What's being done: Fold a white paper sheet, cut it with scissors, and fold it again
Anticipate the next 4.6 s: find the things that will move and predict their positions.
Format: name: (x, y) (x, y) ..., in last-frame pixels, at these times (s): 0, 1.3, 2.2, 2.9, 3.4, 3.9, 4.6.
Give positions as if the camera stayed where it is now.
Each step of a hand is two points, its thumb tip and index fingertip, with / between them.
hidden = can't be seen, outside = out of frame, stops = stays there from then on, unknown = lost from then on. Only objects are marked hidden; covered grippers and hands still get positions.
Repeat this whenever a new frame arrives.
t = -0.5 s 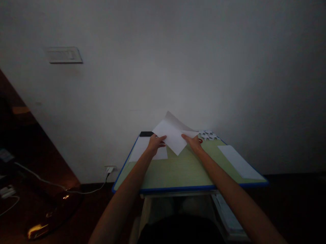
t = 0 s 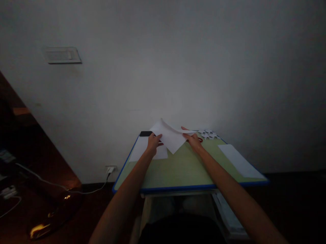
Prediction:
white paper sheet: (171, 136) (171, 135) (174, 134) (174, 134) (174, 134) (178, 140) (174, 145)
right hand: (182, 132)/(181, 129) (185, 132)/(183, 132) (186, 131)/(186, 129) (178, 135)/(178, 133) (176, 138)/(173, 134) (177, 134)/(184, 124) (172, 135)/(176, 127)

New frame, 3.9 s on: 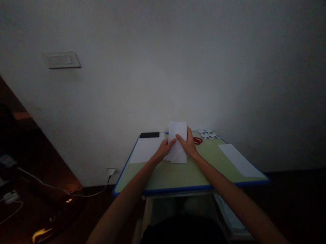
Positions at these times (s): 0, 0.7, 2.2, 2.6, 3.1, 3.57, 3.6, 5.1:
white paper sheet: (178, 141) (174, 146) (187, 173) (189, 184) (191, 190) (189, 189) (189, 189) (216, 177)
left hand: (177, 139)/(178, 141) (170, 131)/(168, 129) (180, 159)/(179, 154) (181, 161)/(185, 166) (176, 159)/(177, 160) (174, 158)/(174, 160) (174, 158)/(174, 160) (178, 162)/(178, 164)
right hand: (177, 135)/(183, 125) (172, 136)/(176, 129) (185, 162)/(191, 149) (198, 159)/(197, 158) stops

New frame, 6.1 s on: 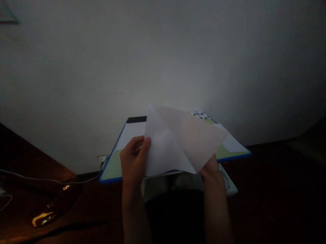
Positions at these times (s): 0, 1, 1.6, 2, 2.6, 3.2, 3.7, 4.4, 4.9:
white paper sheet: (178, 140) (175, 139) (186, 140) (169, 137) (176, 145) (162, 127) (182, 151) (177, 163) (178, 164)
left hand: (150, 138)/(149, 140) (148, 138)/(148, 140) (165, 148)/(161, 139) (166, 143)/(165, 138) (159, 143)/(159, 139) (162, 139)/(163, 130) (177, 150)/(177, 156) (162, 143)/(163, 148) (167, 147)/(165, 141)
right hand: (198, 133)/(189, 129) (215, 133)/(186, 132) (207, 138)/(193, 128) unknown

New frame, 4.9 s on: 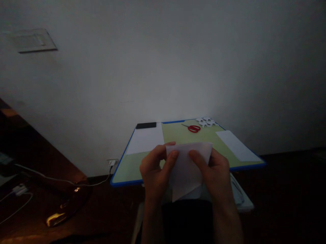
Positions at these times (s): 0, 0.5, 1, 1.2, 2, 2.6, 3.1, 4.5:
white paper sheet: (186, 169) (187, 170) (186, 169) (186, 169) (189, 176) (189, 175) (188, 172) (191, 188)
left hand: (175, 153)/(174, 147) (174, 151)/(176, 151) (173, 151)/(178, 152) (172, 151)/(178, 152) (173, 152)/(179, 151) (172, 151)/(178, 151) (171, 151)/(176, 153) (170, 148)/(174, 149)
right hand: (188, 150)/(188, 153) (188, 152)/(188, 154) (187, 154)/(189, 154) (187, 153)/(189, 152) (197, 149)/(193, 160) (195, 151)/(194, 158) (201, 148)/(202, 157) (196, 152)/(204, 164)

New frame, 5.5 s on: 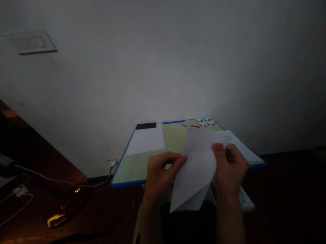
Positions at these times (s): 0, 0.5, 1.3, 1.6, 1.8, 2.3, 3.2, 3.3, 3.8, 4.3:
white paper sheet: (197, 168) (195, 165) (195, 171) (194, 174) (182, 161) (191, 146) (208, 139) stops
left hand: (185, 158)/(185, 161) (181, 153)/(181, 156) (181, 157)/(180, 164) (182, 161)/(180, 168) (172, 152)/(170, 158) (179, 156)/(175, 146) (185, 157)/(181, 149) stops
right hand: (213, 143)/(218, 158) (199, 147)/(200, 149) (213, 144)/(214, 152) (222, 143)/(222, 148) (217, 140)/(208, 139) (198, 143)/(194, 150) (206, 144)/(203, 144) (201, 146)/(200, 146) stops

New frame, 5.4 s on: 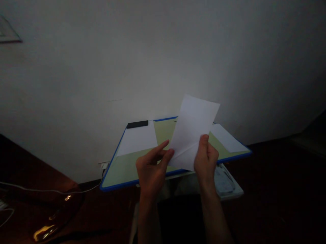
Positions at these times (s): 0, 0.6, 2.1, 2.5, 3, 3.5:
white paper sheet: (193, 132) (190, 128) (183, 170) (183, 173) (185, 165) (183, 169)
left hand: (172, 150)/(168, 141) (172, 150)/(166, 140) (179, 157)/(178, 159) (181, 160)/(180, 163) (170, 154)/(169, 158) (164, 149)/(168, 152)
right hand: (205, 134)/(194, 148) (204, 137)/(197, 148) (188, 156)/(184, 151) (182, 158)/(182, 160) (204, 144)/(205, 148) (203, 142)/(204, 146)

